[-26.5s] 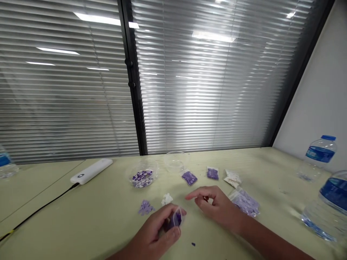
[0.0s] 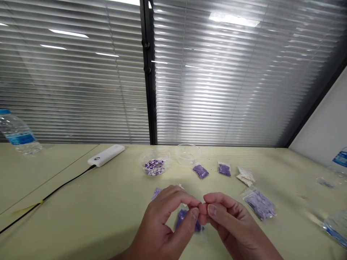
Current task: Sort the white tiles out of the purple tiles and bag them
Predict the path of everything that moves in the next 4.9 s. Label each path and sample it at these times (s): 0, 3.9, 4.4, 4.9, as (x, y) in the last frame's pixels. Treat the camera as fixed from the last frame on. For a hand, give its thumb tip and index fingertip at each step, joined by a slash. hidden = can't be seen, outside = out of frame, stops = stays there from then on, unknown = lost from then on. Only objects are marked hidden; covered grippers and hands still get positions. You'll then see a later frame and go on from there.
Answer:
left hand: (194, 209)/(201, 213) (186, 224)/(191, 225) (203, 247)/(184, 248) (186, 211)/(177, 219)

